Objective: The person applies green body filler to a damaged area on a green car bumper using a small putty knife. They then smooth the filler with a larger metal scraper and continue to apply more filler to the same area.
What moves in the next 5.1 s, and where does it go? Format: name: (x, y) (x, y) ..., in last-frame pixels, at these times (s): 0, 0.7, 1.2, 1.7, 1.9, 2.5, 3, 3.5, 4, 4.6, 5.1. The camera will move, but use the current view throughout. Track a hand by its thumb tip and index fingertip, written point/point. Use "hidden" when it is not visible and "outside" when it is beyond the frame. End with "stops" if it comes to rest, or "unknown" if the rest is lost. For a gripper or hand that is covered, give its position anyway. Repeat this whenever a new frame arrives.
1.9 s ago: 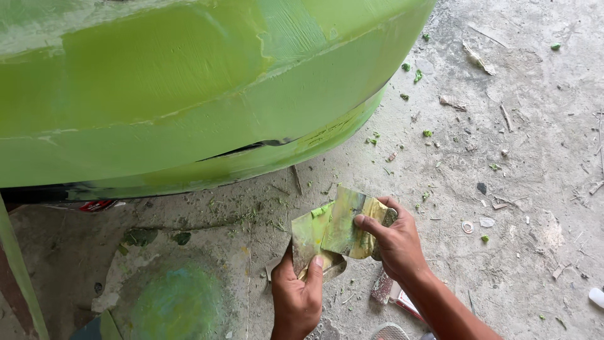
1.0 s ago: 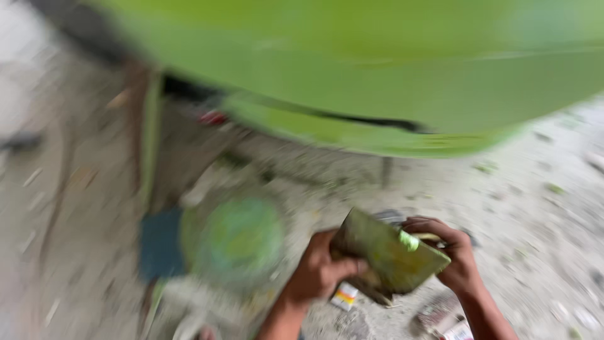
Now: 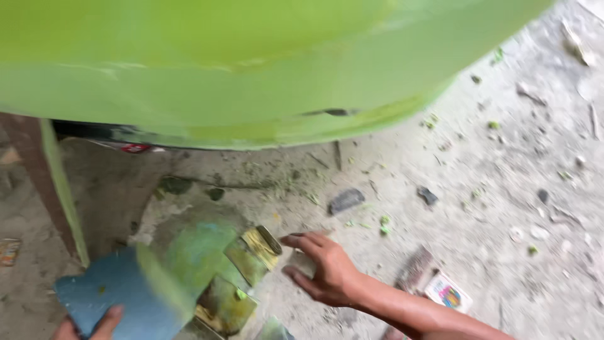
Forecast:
large blue scraper: (226, 252) (434, 170) (442, 126) (427, 121) (424, 122) (419, 105) (416, 105) (415, 104) (413, 105) (414, 108) (413, 101)
right hand: (285, 273)/(281, 244) (451, 166)/(430, 161) (444, 110)/(445, 105) (438, 101)/(435, 101) (437, 101)/(434, 101) (436, 92)/(432, 90) (437, 89)/(431, 91) (430, 90)/(431, 91) (433, 89)/(430, 91) (436, 93)/(428, 94) (434, 85)/(431, 92)

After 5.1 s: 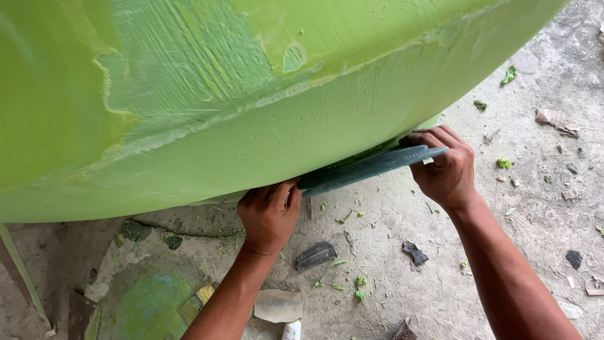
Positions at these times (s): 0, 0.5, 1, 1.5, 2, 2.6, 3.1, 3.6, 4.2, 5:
large blue scraper: (368, 167) (369, 163) (371, 163) (371, 170) (376, 203) (364, 195) (362, 176) (364, 177) (367, 166) (359, 166)
right hand: (407, 140)/(404, 147) (409, 136)/(410, 144) (414, 132)/(414, 140) (423, 128)/(418, 138) (411, 156)/(412, 155) (399, 160)/(397, 161) (405, 144)/(399, 149) (410, 148)/(399, 152) (416, 148)/(405, 148) (405, 144)/(399, 143)

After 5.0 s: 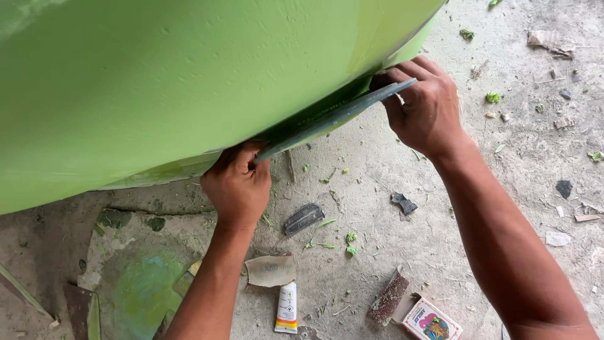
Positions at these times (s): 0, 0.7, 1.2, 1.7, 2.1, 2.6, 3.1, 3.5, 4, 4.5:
large blue scraper: (332, 119) (340, 128) (336, 115) (341, 137) (335, 126) (336, 122) (337, 128) (340, 139) (343, 134) (341, 127)
left hand: (256, 149)/(264, 151) (257, 156)/(272, 151) (262, 147)/(267, 148) (269, 149)/(271, 143) (268, 145)/(274, 143) (264, 144)/(273, 141) (268, 148)/(274, 143) (267, 151)/(270, 146) (261, 147)/(264, 147) (255, 144)/(263, 149)
right hand: (380, 86)/(374, 86) (393, 88)/(381, 94) (378, 85)/(378, 88) (381, 100)/(368, 99) (374, 99)/(372, 100) (373, 92)/(369, 96) (378, 95)/(370, 99) (383, 103)/(371, 99) (391, 102)/(374, 97) (385, 87)/(376, 91)

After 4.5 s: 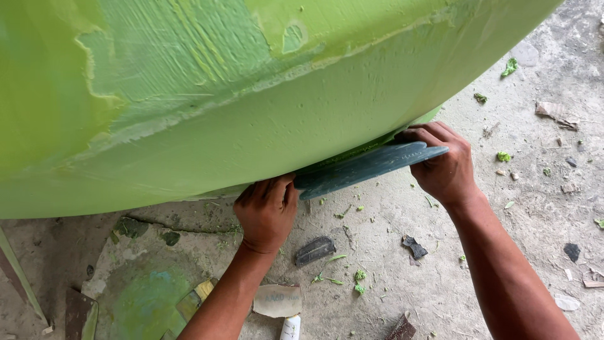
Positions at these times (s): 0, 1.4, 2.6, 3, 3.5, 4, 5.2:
large blue scraper: (366, 168) (368, 176) (373, 168) (374, 167) (381, 170) (388, 169) (309, 317)
left hand: (286, 174)/(293, 179) (296, 175)/(298, 175) (290, 167)/(295, 171) (285, 167)/(294, 173) (281, 167)/(291, 174) (286, 168)/(291, 170) (230, 279)/(226, 266)
right hand: (408, 137)/(400, 140) (409, 148)/(394, 148) (416, 132)/(402, 137) (415, 130)/(406, 134) (424, 127)/(409, 128) (426, 131)/(413, 128) (361, 283)/(345, 257)

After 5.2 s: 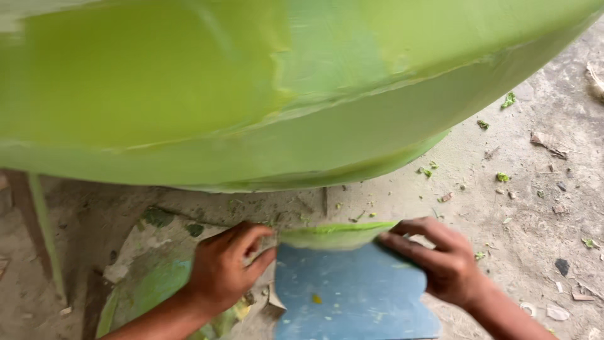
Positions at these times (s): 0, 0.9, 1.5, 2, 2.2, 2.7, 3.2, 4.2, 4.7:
large blue scraper: (351, 283) (121, 293) (175, 305) (193, 329) (198, 333) (204, 317) outside (173, 308) outside
narrower putty knife with wooden grip: (236, 312) (240, 275) (232, 252) (218, 275) (209, 292) (245, 257) (204, 306) (188, 338) (185, 296)
left hand: (274, 253)/(272, 241) outside outside outside outside outside outside outside outside
right hand: (398, 256)/(384, 234) (222, 276)/(229, 259) (191, 267)/(204, 249) (168, 287)/(183, 274) (152, 305)/(167, 291) (198, 280)/(208, 262) (147, 324)/(158, 306) outside (123, 320)/(149, 281)

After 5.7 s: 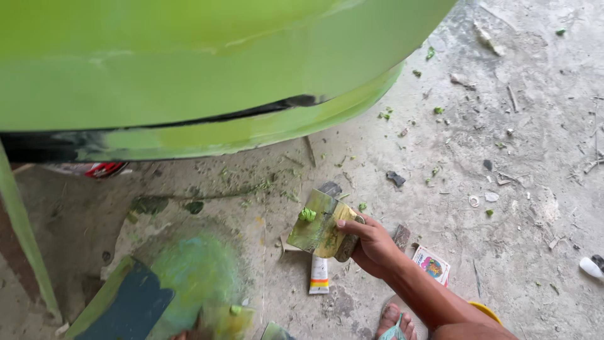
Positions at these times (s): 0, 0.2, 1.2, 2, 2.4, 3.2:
narrower putty knife with wooden grip: (325, 226) (355, 206) (358, 208) (378, 100) (376, 97) (358, 186)
wider yellow-stained putty knife: hidden (227, 302) (340, 225) (249, 263) (245, 266) (318, 210)
right hand: (337, 225)/(329, 215) (370, 215)/(362, 213) (377, 203)/(356, 199) (365, 121)/(371, 95) (361, 114)/(366, 90) (353, 210)/(365, 209)

